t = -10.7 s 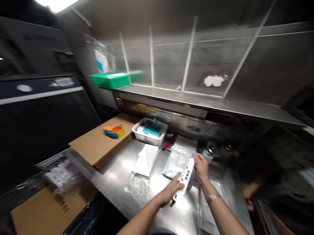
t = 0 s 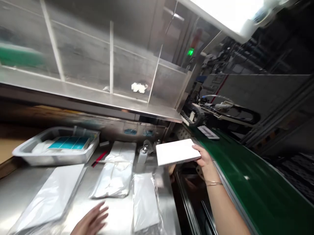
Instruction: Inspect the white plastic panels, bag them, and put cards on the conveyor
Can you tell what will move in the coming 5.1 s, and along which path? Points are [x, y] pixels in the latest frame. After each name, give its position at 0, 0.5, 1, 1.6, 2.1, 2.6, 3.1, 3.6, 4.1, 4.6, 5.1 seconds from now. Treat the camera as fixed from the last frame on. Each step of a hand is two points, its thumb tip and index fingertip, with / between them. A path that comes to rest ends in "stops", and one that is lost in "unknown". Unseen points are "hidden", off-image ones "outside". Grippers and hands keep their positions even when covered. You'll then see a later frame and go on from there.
white plastic panel: [177, 152] [107, 229] [104, 223] [99, 219] [102, 220] [101, 218] [124, 204] [131, 211] [105, 215] [104, 226] outside
left hand: [100, 203]/[104, 200] [93, 205]/[115, 203] [86, 210]/[109, 200] [75, 207]/[103, 198] [80, 206]/[107, 197] [76, 209]/[101, 201] [118, 230]/[120, 196] outside/[126, 208] [92, 217]/[105, 209] [95, 223]/[104, 206] [109, 233]/[101, 206]
right hand: [191, 146]/[189, 143] [135, 172]/[131, 173] [118, 208]/[119, 211] [168, 186]/[170, 181] [123, 206]/[125, 211] [159, 186]/[161, 182] [129, 204]/[118, 213] [134, 203]/[120, 217] [110, 231]/[111, 212] outside/[107, 232] outside

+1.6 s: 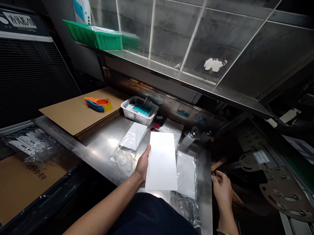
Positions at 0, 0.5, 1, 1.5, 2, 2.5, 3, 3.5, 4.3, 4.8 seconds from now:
white plastic panel: [162, 161] [163, 163] [161, 162] [177, 163] [182, 171] [164, 161] [164, 167] [164, 173] [164, 179] [165, 177]
left hand: [151, 146]/[164, 151] [153, 147]/[166, 151] [150, 148]/[161, 152] [178, 176]/[176, 156] [184, 212]/[181, 166] [156, 157]/[162, 159] [158, 162]/[161, 156] [167, 174]/[160, 155] [169, 181]/[163, 160] [169, 182]/[162, 157]
right hand: [213, 175]/[216, 172] [178, 164]/[177, 168] [206, 169]/[208, 167] [180, 166]/[169, 166] [184, 168]/[171, 169] [171, 172]/[170, 163] [167, 179]/[167, 172] [164, 185]/[164, 179] [172, 169]/[173, 170] [170, 161]/[169, 163]

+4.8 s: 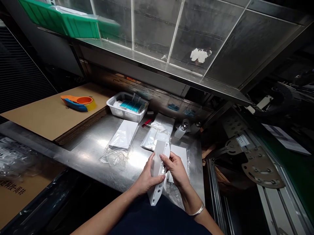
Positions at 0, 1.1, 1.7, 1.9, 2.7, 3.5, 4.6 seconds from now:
white plastic panel: [159, 172] [145, 150] [162, 170] [162, 173] [137, 141] [134, 161] [149, 144]
left hand: [163, 176]/[155, 153] [149, 152]/[138, 137] [164, 171]/[156, 149] [165, 176]/[157, 152] [124, 136]/[138, 132] [131, 153]/[142, 155] [142, 136]/[152, 137]
right hand: [163, 156]/[162, 157] [165, 165]/[173, 148] [164, 149]/[165, 133] [167, 135]/[166, 138] [188, 161]/[185, 162] [160, 147]/[158, 148] [158, 139]/[155, 140]

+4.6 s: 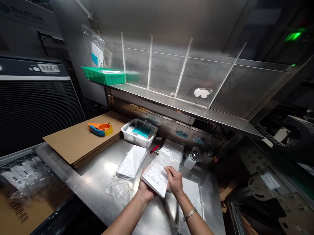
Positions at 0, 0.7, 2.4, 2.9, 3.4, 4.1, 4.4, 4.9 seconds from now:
white plastic panel: [158, 175] [154, 194] [136, 156] stops
clear plastic bag: [166, 163] [153, 203] [132, 166] stops
white plastic panel: outside outside outside outside [241, 186] [168, 184] [169, 184] [166, 184]
left hand: [151, 164]/[161, 166] [137, 196]/[151, 192] unknown
right hand: [167, 169]/[164, 170] [156, 233]/outside [286, 178]/[289, 172] outside [281, 209]/[276, 198] [182, 204]/[181, 196] [185, 204]/[182, 195] [183, 204]/[179, 193]

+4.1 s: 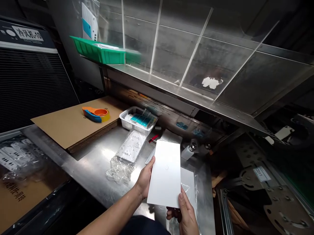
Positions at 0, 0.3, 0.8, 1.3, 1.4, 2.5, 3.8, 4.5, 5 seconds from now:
white plastic panel: [165, 174] [169, 173] [165, 174] [171, 180] [168, 179] [152, 160] [160, 161] [157, 184] [158, 199]
small white wiping cloth: hidden hidden hidden hidden hidden [179, 165] [195, 155] [191, 155] [165, 197]
left hand: [156, 157]/[170, 162] [159, 158]/[175, 166] [155, 160]/[168, 164] [159, 166]/[166, 163] [156, 165]/[165, 164] [139, 153]/[149, 154] [151, 152]/[157, 154] [152, 169]/[158, 173] [155, 177]/[160, 181]
right hand: [180, 193]/[178, 184] [183, 193]/[179, 183] [182, 193]/[177, 182] [170, 176]/[175, 164] unknown

